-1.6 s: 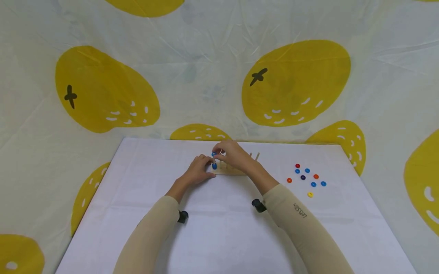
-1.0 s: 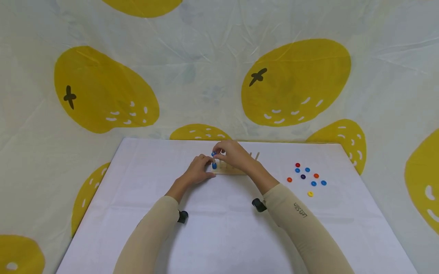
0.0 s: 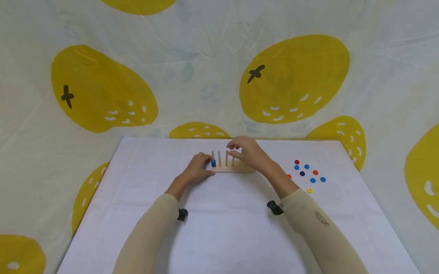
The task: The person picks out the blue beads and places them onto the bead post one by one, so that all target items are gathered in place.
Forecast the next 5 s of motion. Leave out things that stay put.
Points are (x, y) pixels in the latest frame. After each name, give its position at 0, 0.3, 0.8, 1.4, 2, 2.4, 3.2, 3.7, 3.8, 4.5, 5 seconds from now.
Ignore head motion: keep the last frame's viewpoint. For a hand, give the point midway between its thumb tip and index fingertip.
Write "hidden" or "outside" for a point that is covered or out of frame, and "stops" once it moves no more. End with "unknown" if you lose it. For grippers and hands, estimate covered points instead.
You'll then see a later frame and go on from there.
blue bead: (313, 180) (313, 180) (313, 180) (313, 180) (313, 180) (314, 181) (313, 180) (304, 173) (301, 171) (274, 155) (249, 145)
right hand: (232, 151) (248, 154) (280, 161) (311, 175) (317, 181) (318, 183) (317, 182) (308, 174) (305, 173) (279, 157) (253, 147)

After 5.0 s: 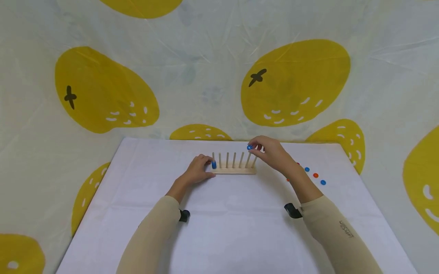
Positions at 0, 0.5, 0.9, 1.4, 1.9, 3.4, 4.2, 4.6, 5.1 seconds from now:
blue bead: (250, 148) (231, 144) (219, 148) (213, 151) (213, 153) (214, 161) stops
right hand: (254, 150) (235, 146) (223, 150) (216, 153) (217, 155) (220, 154) (255, 151) (281, 153) (310, 161)

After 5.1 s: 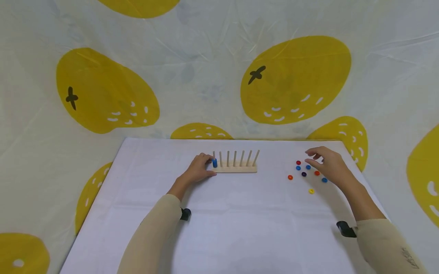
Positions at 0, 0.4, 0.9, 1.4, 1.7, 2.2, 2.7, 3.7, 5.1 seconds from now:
blue bead: (324, 180) (324, 180) (324, 180) (325, 179) (325, 180) (325, 178) (318, 171) (274, 151) (219, 148)
right hand: (311, 159) (326, 169) (328, 178) (329, 181) (329, 182) (329, 180) (322, 174) (278, 153) (223, 150)

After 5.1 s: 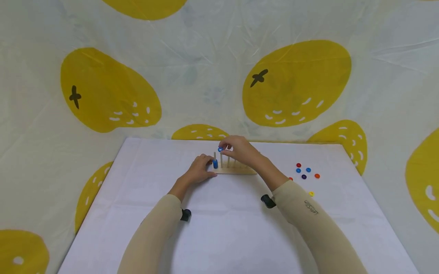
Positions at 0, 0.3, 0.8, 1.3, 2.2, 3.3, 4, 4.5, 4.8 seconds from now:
blue bead: (220, 149) (216, 150) (215, 153) (215, 154) (215, 159) stops
right hand: (224, 152) (219, 152) (218, 154) (219, 155) (225, 153) (281, 157) (302, 169) stops

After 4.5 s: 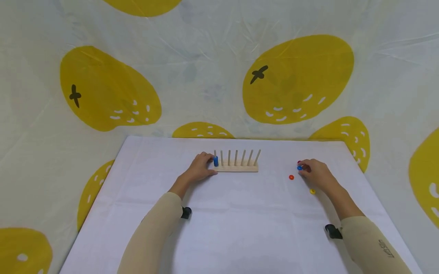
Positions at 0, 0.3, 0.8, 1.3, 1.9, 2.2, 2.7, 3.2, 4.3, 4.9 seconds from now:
blue bead: (300, 167) (300, 168) (300, 168) (299, 166) (286, 153) (274, 146) (245, 142) (226, 146) (215, 150) (215, 152)
right hand: (304, 170) (304, 171) (304, 172) (304, 168) (291, 155) (278, 148) (249, 144) (230, 148) (218, 152) (219, 153)

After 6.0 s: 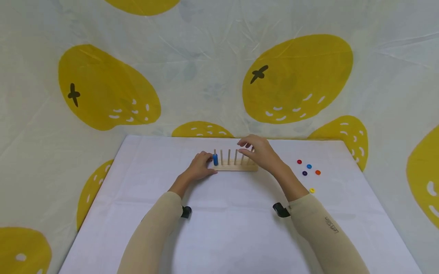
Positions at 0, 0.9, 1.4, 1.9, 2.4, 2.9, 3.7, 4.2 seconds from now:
blue bead: (309, 166) (309, 166) (309, 166) (309, 165) (310, 166) (308, 163) (285, 152) (261, 146)
right hand: (243, 149) (302, 156) (312, 160) (313, 167) (314, 168) (312, 166) (289, 155) (264, 148)

